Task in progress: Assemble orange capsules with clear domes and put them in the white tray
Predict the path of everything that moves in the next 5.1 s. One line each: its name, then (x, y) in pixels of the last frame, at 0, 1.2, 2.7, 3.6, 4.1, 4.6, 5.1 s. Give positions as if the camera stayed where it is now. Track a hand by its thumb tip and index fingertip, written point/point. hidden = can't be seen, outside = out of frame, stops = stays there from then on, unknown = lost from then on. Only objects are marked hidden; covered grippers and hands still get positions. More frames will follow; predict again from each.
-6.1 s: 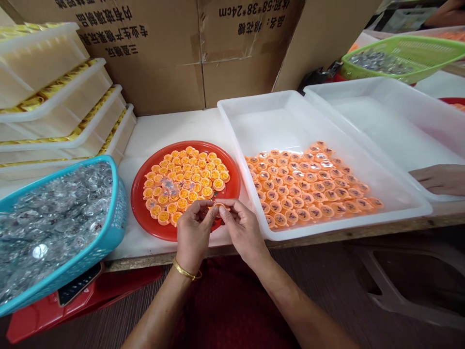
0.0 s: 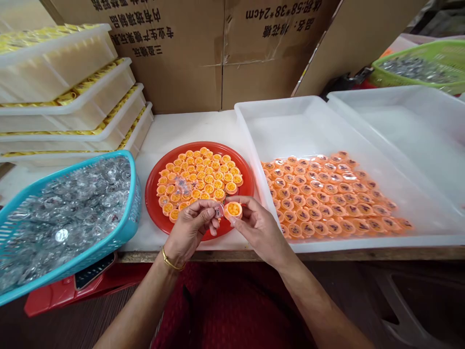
orange capsule: (233, 209) (237, 208) (321, 145) hidden hidden hidden hidden
orange capsule: (212, 219) (212, 219) (212, 219) (212, 219) (217, 216) (220, 209) (223, 206)
clear dome: (219, 209) (227, 211) (321, 144) hidden hidden hidden hidden
left hand: (217, 209)/(218, 205) (232, 209)/(227, 213) (220, 209)/(216, 205) (198, 210)/(202, 214) (187, 188)/(187, 180) (196, 183)/(197, 181) (194, 183)/(193, 183)
right hand: (230, 216)/(228, 201) (237, 213)/(234, 199) (318, 136)/(317, 138) (225, 223)/(220, 220) (226, 214)/(224, 218) (226, 213)/(228, 216) (228, 213)/(230, 215)

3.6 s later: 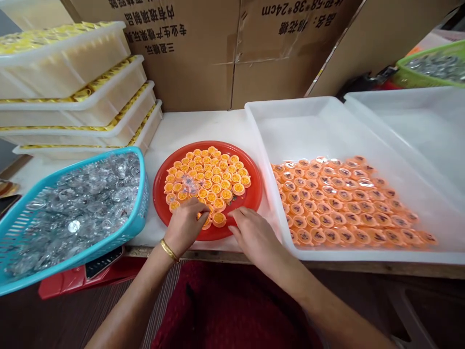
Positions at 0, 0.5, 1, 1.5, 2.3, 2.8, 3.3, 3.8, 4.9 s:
orange capsule: (219, 219) (224, 217) (228, 210) (231, 207) (240, 207) (239, 208) (235, 211) (232, 214) (238, 216)
clear dome: hidden hidden hidden hidden hidden hidden hidden (226, 212) (217, 215)
left hand: (205, 210)/(209, 214) (194, 187)/(195, 179) (203, 183)/(204, 180) (201, 183)/(200, 183) (224, 220)/(228, 214) (225, 220)/(231, 211) (223, 216)/(231, 203) (227, 207)/(229, 204) (220, 220)/(221, 217)
right hand: (232, 224)/(227, 221) (233, 215)/(232, 219) (234, 215)/(236, 217) (236, 215)/(238, 217) (245, 215)/(244, 219) (244, 214)/(244, 218) (238, 215)/(243, 218) (237, 218)/(242, 219) (248, 212)/(248, 212)

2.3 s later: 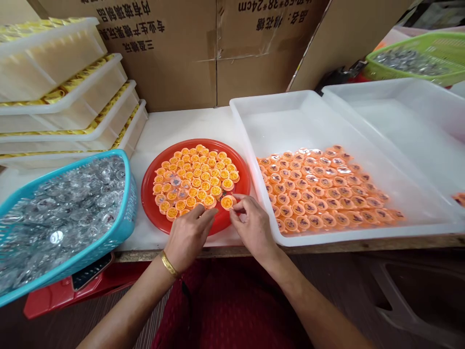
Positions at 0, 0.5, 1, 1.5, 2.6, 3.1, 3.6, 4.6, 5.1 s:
orange capsule: (228, 202) (227, 203) (223, 206) (220, 208) (226, 210) (223, 214) (221, 214) (224, 209) (281, 142)
clear dome: hidden hidden hidden (215, 207) (206, 211) (215, 213) (220, 210) (224, 207) (280, 141)
left hand: (213, 215)/(218, 209) (214, 215)/(220, 206) (212, 211)/(219, 198) (215, 202)/(217, 199) (209, 215)/(209, 212) (215, 215)/(221, 213) (221, 207)/(223, 206) (228, 212)/(225, 210) (213, 204)/(212, 201)
right hand: (234, 209)/(233, 213) (233, 208)/(233, 211) (226, 209)/(231, 212) (225, 212)/(230, 213) (235, 205)/(235, 205) (230, 208)/(230, 209) (228, 206)/(226, 205) (229, 208)/(231, 205) (280, 141)/(274, 139)

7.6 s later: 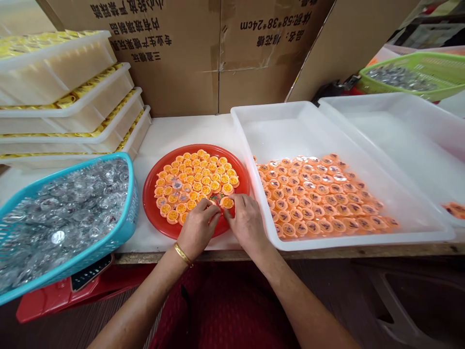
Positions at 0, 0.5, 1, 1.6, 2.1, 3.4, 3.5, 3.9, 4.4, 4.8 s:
orange capsule: (227, 203) (224, 207) (219, 209) (232, 211) (227, 207) (225, 210) (227, 210) (230, 204) stops
left hand: (219, 211)/(223, 212) (215, 214)/(219, 216) (221, 208)/(219, 209) (224, 213)/(226, 212) (218, 209)/(219, 210) (223, 206)/(226, 205) (223, 206)/(225, 207) (219, 214)/(220, 220) (172, 188)/(175, 184) (179, 184)/(180, 181)
right hand: (228, 206)/(228, 199) (225, 210)/(223, 202) (221, 212)/(219, 204) (226, 211)/(227, 206) (222, 208)/(229, 203) (224, 209)/(226, 203) (224, 209)/(227, 203) (228, 205)/(233, 199) (226, 204)/(228, 195) (224, 205)/(227, 196)

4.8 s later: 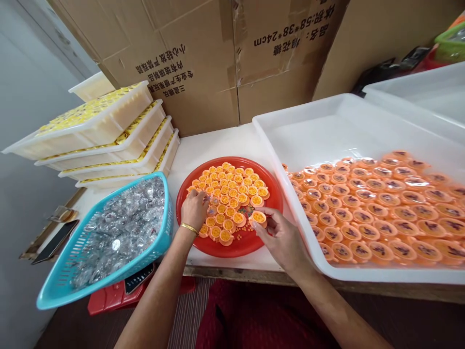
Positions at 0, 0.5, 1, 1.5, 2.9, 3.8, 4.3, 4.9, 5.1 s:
clear dome: hidden hidden (245, 214) (250, 217) (252, 213) (258, 211) (260, 208) (259, 214) (260, 219)
left hand: (206, 199)/(207, 196) (216, 200)/(218, 205) (239, 211)/(237, 216) (248, 217)/(247, 218) (253, 212)/(254, 204) (260, 211)/(253, 210) (263, 213)/(256, 213) (262, 221)/(261, 210) (263, 225)/(261, 216)
right hand: (254, 221)/(255, 210) (254, 221)/(257, 210) (259, 221)/(259, 209) (259, 220)/(260, 210) (261, 215)/(254, 209) (264, 215)/(259, 208) (264, 214)/(264, 210) stops

